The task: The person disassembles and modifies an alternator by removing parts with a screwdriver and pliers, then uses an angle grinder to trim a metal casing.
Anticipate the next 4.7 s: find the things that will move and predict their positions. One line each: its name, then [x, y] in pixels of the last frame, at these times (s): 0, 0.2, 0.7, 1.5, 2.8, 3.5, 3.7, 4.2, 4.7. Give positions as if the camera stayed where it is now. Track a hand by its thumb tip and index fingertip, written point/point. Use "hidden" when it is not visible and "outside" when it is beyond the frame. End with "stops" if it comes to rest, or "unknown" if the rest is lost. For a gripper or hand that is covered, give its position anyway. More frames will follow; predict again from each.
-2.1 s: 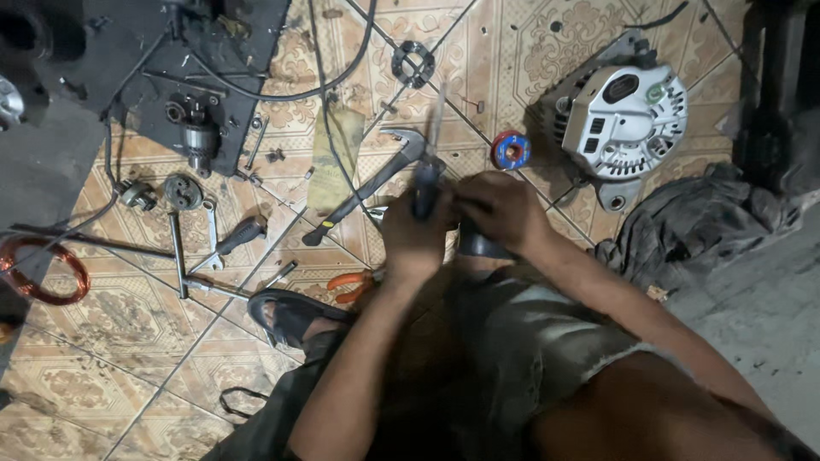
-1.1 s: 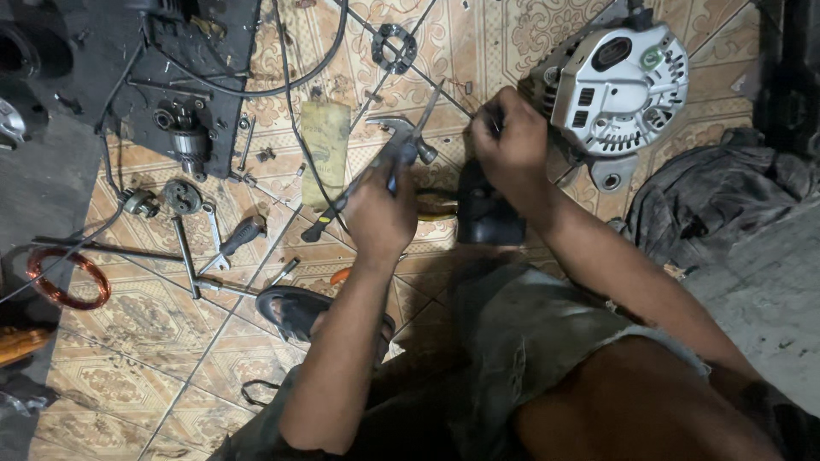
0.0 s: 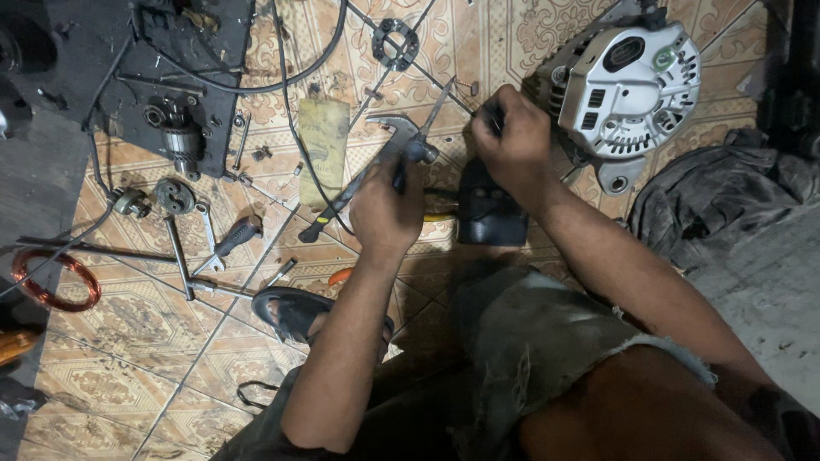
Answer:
left hand: [414, 166]/[406, 164] [413, 166]/[404, 164] [412, 167]/[404, 157] [412, 170]/[402, 155] [413, 171]/[401, 148] [412, 170]/[402, 155] [411, 171]/[403, 154] [412, 170]/[400, 153] [408, 169]/[393, 148]
right hand: [481, 115]/[489, 115] [481, 115]/[490, 115] [483, 113]/[493, 118] [483, 112]/[498, 117] [480, 111]/[491, 114] [478, 109]/[494, 115] [479, 105]/[490, 111] [483, 114]/[494, 119] [466, 123]/[479, 115]

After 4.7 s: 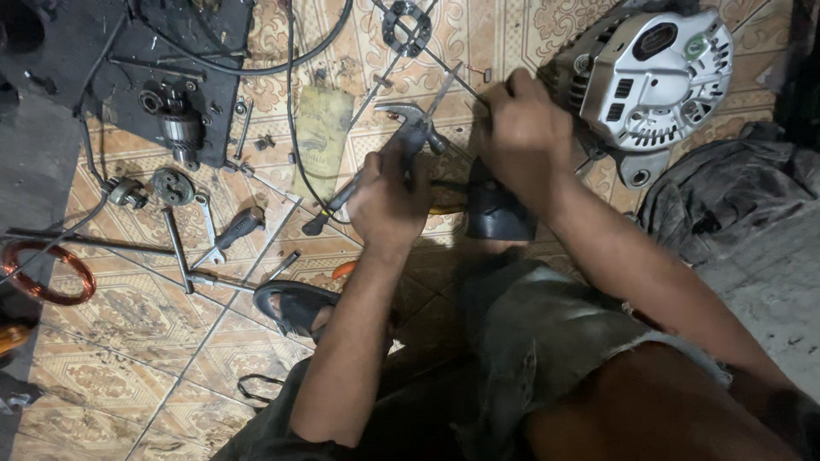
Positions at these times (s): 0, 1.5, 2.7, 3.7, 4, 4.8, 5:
small black part: hidden [486, 99] [489, 80] [489, 79] [489, 78] [487, 75] [483, 74]
right hand: [478, 111]/[491, 103] [479, 102]/[482, 105] [484, 77]/[488, 66] [487, 80]/[489, 69] [484, 76]/[490, 69] stops

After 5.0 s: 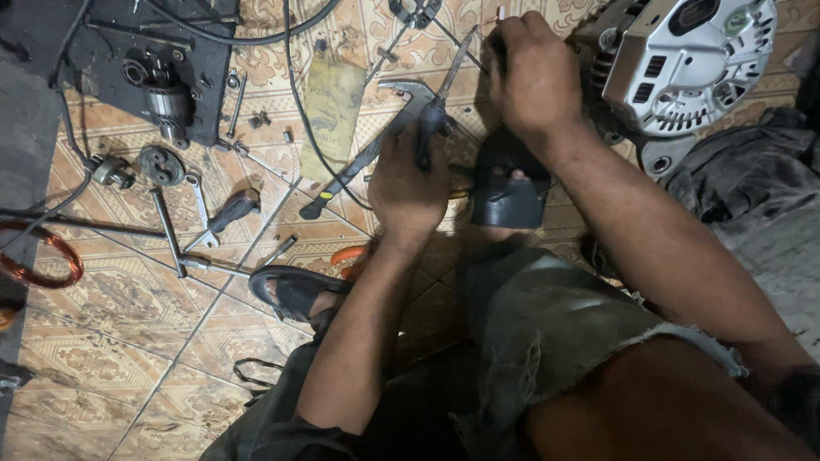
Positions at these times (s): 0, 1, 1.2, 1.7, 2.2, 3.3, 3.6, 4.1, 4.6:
blue-handled soldering iron: [433, 110] [257, 205] [277, 207] [306, 176] [295, 196] [396, 148] stops
small black part: [496, 51] hidden hidden hidden hidden [496, 115] [483, 95] [484, 92] [486, 84]
claw hammer: [365, 154] [365, 154] [365, 154] [373, 154] [330, 179] [310, 192] stops
yellowish sandpaper sheet: [332, 118] [332, 118] [332, 118] [332, 118] [309, 120] [287, 136] stops
left hand: [435, 139]/[420, 125] [273, 243]/[248, 219] [293, 248]/[266, 223] [350, 175]/[321, 180] [319, 202]/[301, 195] [392, 171]/[380, 152] [390, 174]/[371, 152] [393, 170]/[378, 155] [391, 171]/[382, 156]
right hand: [491, 50]/[500, 42] [432, 111]/[443, 102] [409, 119]/[401, 95] [410, 106]/[399, 96] [447, 86]/[450, 80] [475, 121]/[480, 110] [465, 98]/[468, 78] [466, 90]/[470, 86] [469, 78]/[477, 79]

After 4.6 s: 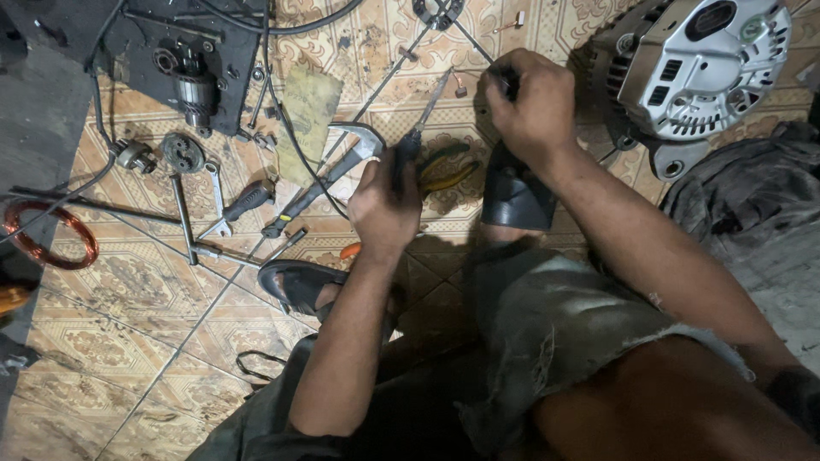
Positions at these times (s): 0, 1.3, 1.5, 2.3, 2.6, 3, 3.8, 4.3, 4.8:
blue-handled soldering iron: [410, 142] [412, 145] [410, 145] [411, 148] [411, 148] [411, 149] [402, 151] [393, 156] [395, 158]
left hand: [408, 163]/[400, 148] [411, 167]/[396, 148] [408, 169]/[396, 148] [411, 171]/[393, 150] [411, 172]/[394, 151] [410, 174]/[393, 148] [406, 174]/[382, 149] [389, 180]/[379, 160] [393, 178]/[380, 161]
right hand: [488, 76]/[496, 77] [490, 79]/[494, 77] [484, 79]/[491, 78] [483, 84]/[488, 81] [482, 82]/[489, 81] [480, 82]/[487, 82] [494, 73]/[497, 59] [464, 111]/[474, 89] [455, 103]/[482, 75]

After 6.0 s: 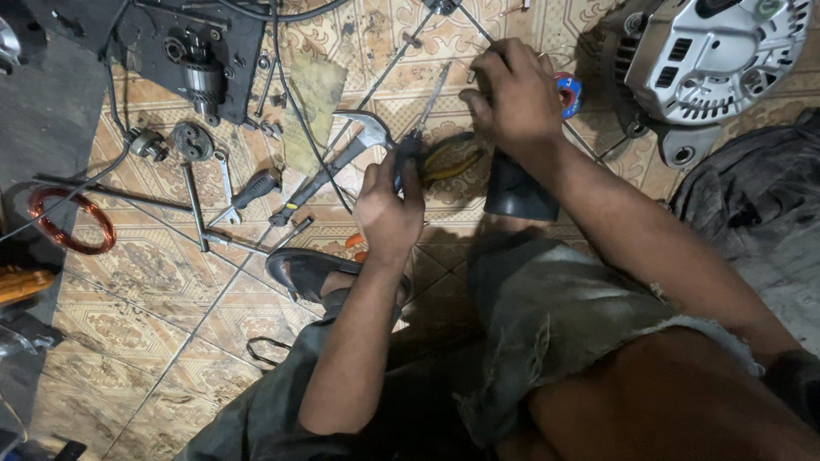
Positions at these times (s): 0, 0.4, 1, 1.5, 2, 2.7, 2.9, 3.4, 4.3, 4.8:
blue-handled soldering iron: [411, 143] [410, 144] [413, 137] [414, 136] [415, 135] [415, 134] [416, 135] [414, 135] [362, 141] [360, 161]
small black part: hidden hidden [497, 68] [497, 59] [496, 58] [492, 61] [492, 62] [488, 63] [488, 222] hidden
left hand: [407, 164]/[397, 145] [407, 163]/[395, 144] [409, 160]/[399, 140] [411, 159]/[400, 140] [411, 158]/[401, 137] [409, 157]/[402, 136] [412, 159]/[402, 139] [409, 157]/[402, 137] [358, 177]/[338, 150] [358, 199]/[328, 176]
right hand: [467, 96]/[478, 67] [464, 78]/[476, 71] [481, 63]/[484, 57] [484, 54]/[485, 47] [483, 51]/[483, 44] [477, 51]/[477, 46] [478, 52]/[476, 48] [475, 54]/[473, 45] [513, 255]/[494, 202] outside

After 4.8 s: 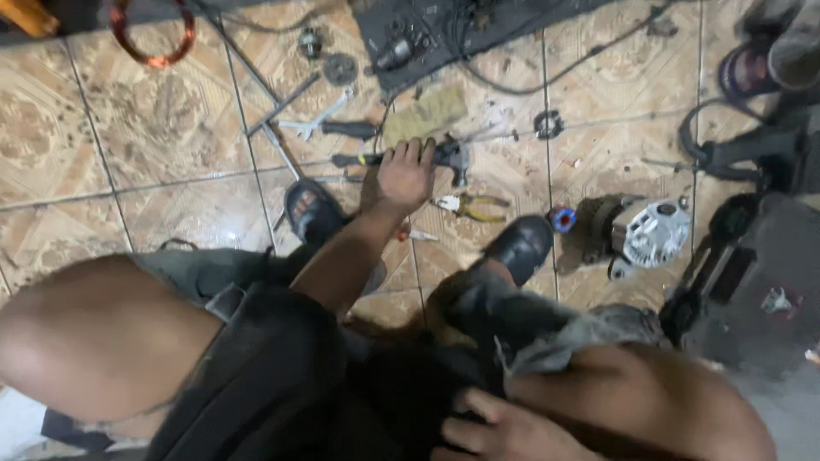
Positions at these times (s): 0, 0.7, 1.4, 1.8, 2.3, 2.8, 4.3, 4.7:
small black part: hidden hidden [676, 73] [564, 112] hidden hidden hidden hidden
orange-handled needle-nose pliers: [407, 233] [407, 233] [407, 233] [395, 209] [428, 252] [414, 309] [441, 423] [450, 429]
black ring-shaped brush holder: [548, 124] [548, 124] [548, 124] [548, 124] [548, 106] [611, 109] [576, 389] [584, 394]
left hand: [435, 168]/[431, 140] [442, 227]/[456, 210] [480, 221]/[486, 192] [427, 236]/[429, 217] [416, 263]/[421, 247] [398, 347]/[406, 313] [415, 421]/[453, 391] [425, 435]/[459, 393]
right hand: [553, 416]/[527, 397] [416, 460]/outside [646, 80]/[652, 58] [547, 123]/[581, 87] [536, 125]/[564, 80] [580, 131]/[622, 62] [530, 393]/[539, 366] [540, 409]/[551, 374]

